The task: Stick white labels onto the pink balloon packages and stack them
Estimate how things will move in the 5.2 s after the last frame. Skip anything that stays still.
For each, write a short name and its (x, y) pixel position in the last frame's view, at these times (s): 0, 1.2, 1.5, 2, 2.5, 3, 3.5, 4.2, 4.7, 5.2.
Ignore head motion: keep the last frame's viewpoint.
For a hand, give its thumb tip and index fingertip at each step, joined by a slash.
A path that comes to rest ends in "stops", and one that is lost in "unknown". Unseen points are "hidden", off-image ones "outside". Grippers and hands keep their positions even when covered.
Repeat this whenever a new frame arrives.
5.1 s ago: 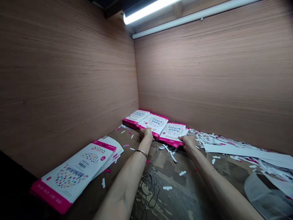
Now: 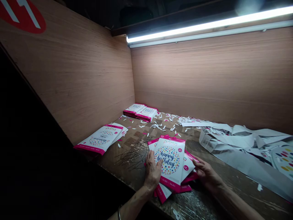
stack of pink balloon packages: (169, 161) (189, 157) (190, 158) (191, 158) (182, 156) (176, 153) (176, 151) (176, 154) (171, 178) (169, 178)
white paper strip: (195, 124) (195, 124) (195, 124) (195, 124) (195, 124) (188, 119) (189, 120) (183, 106) (195, 121) (191, 120)
right hand: (192, 162)/(188, 156) (197, 163)/(198, 155) (196, 166)/(198, 159) (195, 166)/(198, 158) (185, 141)/(186, 144) (189, 127)/(190, 126) (191, 123)/(194, 124) (192, 107)/(196, 109) (194, 119)/(197, 123) (191, 121)/(191, 122)

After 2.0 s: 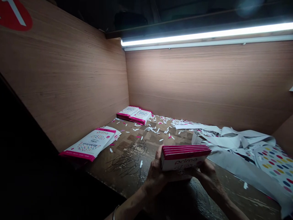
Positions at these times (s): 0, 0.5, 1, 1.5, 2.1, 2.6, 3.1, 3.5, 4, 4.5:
stack of pink balloon packages: (183, 161) (176, 159) (170, 156) (170, 155) (170, 157) (164, 183) (163, 183) (161, 184) stops
white paper strip: (190, 127) (190, 127) (181, 122) (182, 123) (175, 110) (187, 125) (183, 123) (160, 166) (157, 172) (160, 172)
left hand: (181, 175)/(167, 146) (171, 155)/(171, 150) (163, 155)/(160, 153) (164, 155)/(161, 153) (166, 152)/(166, 149) (159, 173)/(160, 168) (156, 176)/(157, 172) (154, 176)/(155, 171) (155, 177)/(156, 171) (155, 179)/(155, 171)
right hand: (187, 169)/(190, 161) (178, 144)/(179, 146) (182, 129)/(183, 128) (184, 126)/(186, 127) (184, 111)/(187, 112) (186, 122)/(189, 126) (183, 124)/(184, 125) (170, 161)/(175, 166) (164, 169)/(168, 173) (164, 155)/(166, 160)

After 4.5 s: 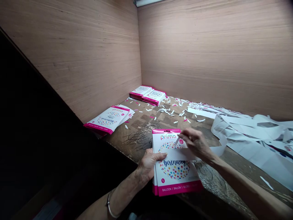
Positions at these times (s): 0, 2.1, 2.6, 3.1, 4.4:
stack of pink balloon packages: (174, 163) (181, 168) (172, 160) (187, 158) (201, 169)
white paper strip: (183, 154) (173, 153) (174, 151) (188, 151) (197, 158)
left hand: (169, 156)/(169, 149) (169, 160)/(172, 155) (162, 152)/(154, 147) (183, 149)/(178, 137) (186, 157)/(185, 154)

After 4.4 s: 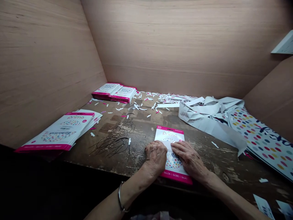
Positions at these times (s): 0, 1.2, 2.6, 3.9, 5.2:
small white barcode label: (263, 206) (263, 206) (263, 206) (263, 206) (269, 212)
left hand: (160, 149)/(159, 146) (169, 170)/(161, 143) (169, 178)/(167, 147) (172, 178)/(170, 149) (165, 180)/(173, 152)
right hand: (178, 153)/(169, 150) (176, 162)/(169, 153) (181, 165)/(174, 151) (179, 164)/(172, 151) (273, 211)/(269, 215)

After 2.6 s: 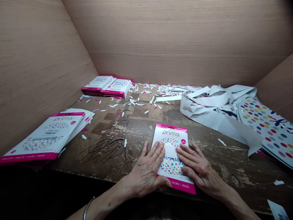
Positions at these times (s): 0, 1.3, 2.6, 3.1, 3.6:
stack of pink balloon packages: (173, 157) (173, 157) (167, 150) (171, 155) (172, 156)
small white barcode label: (278, 210) (278, 210) outside (228, 176) (173, 151)
left hand: (170, 187)/(167, 150) (173, 188)/(171, 152) (166, 188)/(174, 157) (169, 199)/(168, 158) (169, 199)/(167, 159)
right hand: (184, 169)/(175, 154) (181, 167)/(173, 154) outside (218, 167)/(220, 175) (172, 150)/(177, 152)

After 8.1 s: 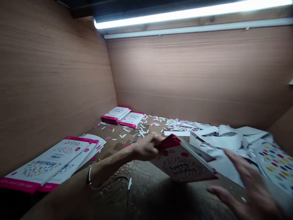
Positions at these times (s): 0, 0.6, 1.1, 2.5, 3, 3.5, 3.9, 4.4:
second stack of pink balloon packages: (184, 161) (196, 180) (203, 185) (171, 168) (170, 165) (171, 170) (170, 191) (121, 218)
second white paper strip: (177, 133) (177, 133) (177, 133) (177, 133) (189, 129) (230, 98) (172, 185) (213, 191)
left hand: (166, 157)/(165, 153) (191, 207)/(184, 173) (196, 203)/(181, 167) (166, 162)/(165, 159) (165, 161)/(165, 158) (165, 162)/(165, 157) (166, 183)/(165, 168) (112, 203)/(115, 193)

